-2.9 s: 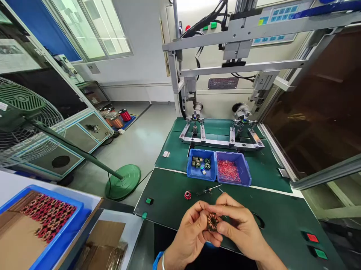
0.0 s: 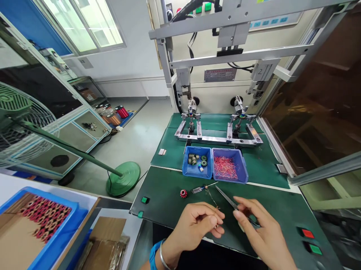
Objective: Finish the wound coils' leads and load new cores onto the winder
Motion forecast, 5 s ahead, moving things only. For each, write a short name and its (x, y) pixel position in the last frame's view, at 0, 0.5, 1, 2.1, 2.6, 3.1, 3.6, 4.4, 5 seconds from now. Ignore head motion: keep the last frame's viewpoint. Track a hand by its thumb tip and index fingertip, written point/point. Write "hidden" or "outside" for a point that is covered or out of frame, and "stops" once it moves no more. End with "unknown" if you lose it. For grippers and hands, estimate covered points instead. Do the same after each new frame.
copper-wound stator coil: (215, 223) (208, 201) (213, 184) hidden hidden (168, 183) stops
red-wound stator coil: (183, 194) (183, 194) (183, 194) (183, 194) (183, 194) (191, 204) (199, 214) (178, 193) (201, 205)
black-handled scissors: (236, 206) (240, 209) (261, 204) (263, 194) (260, 201) stops
white and blue cylindrical insert: (183, 192) (183, 192) (183, 192) (183, 192) (183, 192) (195, 202) (205, 213) (203, 172) (204, 171)
left hand: (220, 217)/(223, 224) (209, 192)/(212, 199) (224, 174)/(223, 183) (207, 174)/(207, 181) (168, 179)/(171, 179) (185, 202)/(189, 192) (196, 207)/(204, 208) (173, 189)/(180, 187) (195, 200)/(199, 200)
right hand: (235, 211)/(232, 200) (249, 221)/(245, 212) (264, 217)/(249, 198) (264, 198)/(254, 192) (207, 206)/(205, 198) (186, 209)/(186, 201) (208, 205)/(203, 207) (204, 176)/(202, 173) (207, 204)/(204, 197)

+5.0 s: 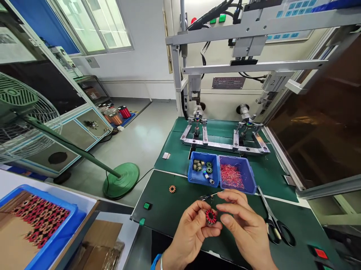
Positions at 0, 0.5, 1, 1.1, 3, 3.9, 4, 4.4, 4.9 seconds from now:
red-wound stator coil: (211, 216) (215, 223) (217, 229) (218, 232) (235, 196) hidden hidden hidden (167, 190)
black-handled scissors: (270, 214) (270, 214) (270, 214) (270, 214) (278, 231) (267, 204) (269, 207) (278, 215) (281, 220)
small screwdriver: (210, 196) (210, 196) (210, 196) (210, 196) (210, 196) (210, 196) (210, 196) (210, 196) (222, 206)
left hand: (206, 211)/(209, 210) (211, 220)/(214, 213) (211, 218)/(225, 217) (216, 222)/(229, 226) (241, 186)/(238, 195) (240, 184)/(235, 192) (236, 185)/(232, 194) (163, 184)/(164, 184) (156, 189)/(158, 186)
right hand: (221, 216)/(216, 208) (221, 223)/(215, 216) (221, 220)/(217, 228) (220, 221)/(218, 228) (286, 251)/(264, 219) (264, 206)/(257, 200) (268, 210)/(260, 202) (270, 224)/(262, 218) (211, 208)/(214, 212)

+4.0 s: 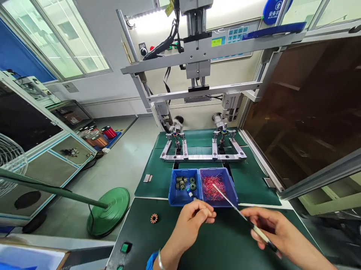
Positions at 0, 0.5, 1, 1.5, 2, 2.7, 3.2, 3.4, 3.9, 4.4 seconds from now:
black-handled scissors: (250, 224) (265, 226) (269, 232) stops
small screwdriver: (190, 223) (190, 223) (203, 233) (196, 222) (198, 196) (199, 206) (199, 203) (197, 202) (199, 204) (195, 193)
green stator core with loose wire: hidden (198, 221) (201, 218) (203, 213) (194, 190) (195, 201) (195, 198) (194, 196) (195, 196) (193, 191)
left hand: (211, 208)/(210, 217) (140, 218)/(144, 217) (131, 227)/(136, 221) (202, 222)/(206, 211) (195, 194)/(198, 185) (196, 194)/(194, 201) (196, 194)/(198, 197) (196, 193)/(195, 194) (198, 195)/(198, 196) (194, 190)/(194, 191)
right hand: (248, 229)/(241, 219) (256, 241)/(250, 235) (196, 235)/(202, 237) (200, 227)/(209, 234) (203, 200)/(197, 193) (204, 203)/(205, 209) (208, 193)/(207, 203) (204, 202)/(201, 202) (205, 197)/(199, 198) (206, 201)/(209, 210)

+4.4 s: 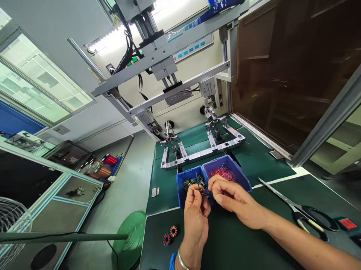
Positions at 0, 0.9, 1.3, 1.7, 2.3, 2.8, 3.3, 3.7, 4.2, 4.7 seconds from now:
small screwdriver: (201, 191) (206, 198) (208, 194) (210, 195) (203, 200) (199, 200) (203, 200) (206, 200) (203, 201) (206, 200)
green stator core with loose wire: (201, 190) (207, 196) (207, 196) (209, 197) (204, 199) (199, 199) (204, 199) stops
left hand: (200, 187)/(202, 189) (203, 192)/(208, 189) (205, 194)/(206, 189) (206, 194)/(208, 197) (199, 190)/(206, 191) (194, 191)/(201, 194) (201, 192)/(206, 193) (205, 193)/(210, 197) (201, 193)/(205, 193) (202, 192)/(208, 196)
right hand: (214, 195)/(220, 204) (216, 194)/(214, 199) (214, 195)/(210, 194) (212, 190)/(216, 201) (217, 196)/(219, 207) (210, 198)/(209, 203) (214, 199)/(213, 207) (214, 196)/(216, 205) (214, 197)/(209, 200) (216, 197)/(215, 204)

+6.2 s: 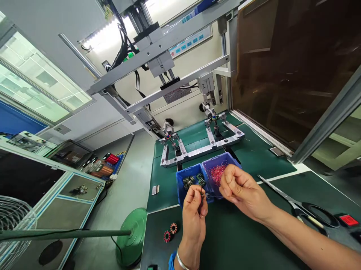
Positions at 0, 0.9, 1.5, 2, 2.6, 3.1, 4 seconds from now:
small screwdriver: (201, 199) (190, 196) (174, 191) (201, 199) (204, 196) (204, 195) (207, 197)
green stator core with loose wire: (202, 195) (190, 199) (175, 195) (202, 198) (205, 195) (205, 194) (208, 198)
left hand: (197, 187)/(201, 192) (202, 193)/(199, 200) (179, 194)/(183, 189) (196, 192)/(202, 195) (202, 192)/(206, 192) (203, 193)/(206, 190) (206, 195)/(207, 194)

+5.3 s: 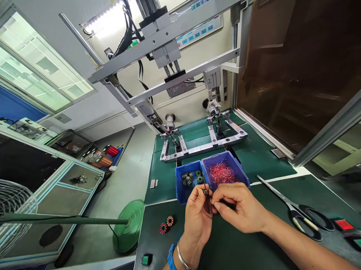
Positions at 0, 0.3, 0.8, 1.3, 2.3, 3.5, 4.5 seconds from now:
small screwdriver: (208, 200) (209, 197) (207, 195) (204, 191) (204, 192) hidden (208, 192)
right hand: (217, 201)/(216, 210) (214, 192)/(211, 193) (216, 191)/(210, 196) (215, 192)/(209, 192) (215, 197)/(215, 205) (216, 192)/(215, 201) (214, 190)/(210, 195)

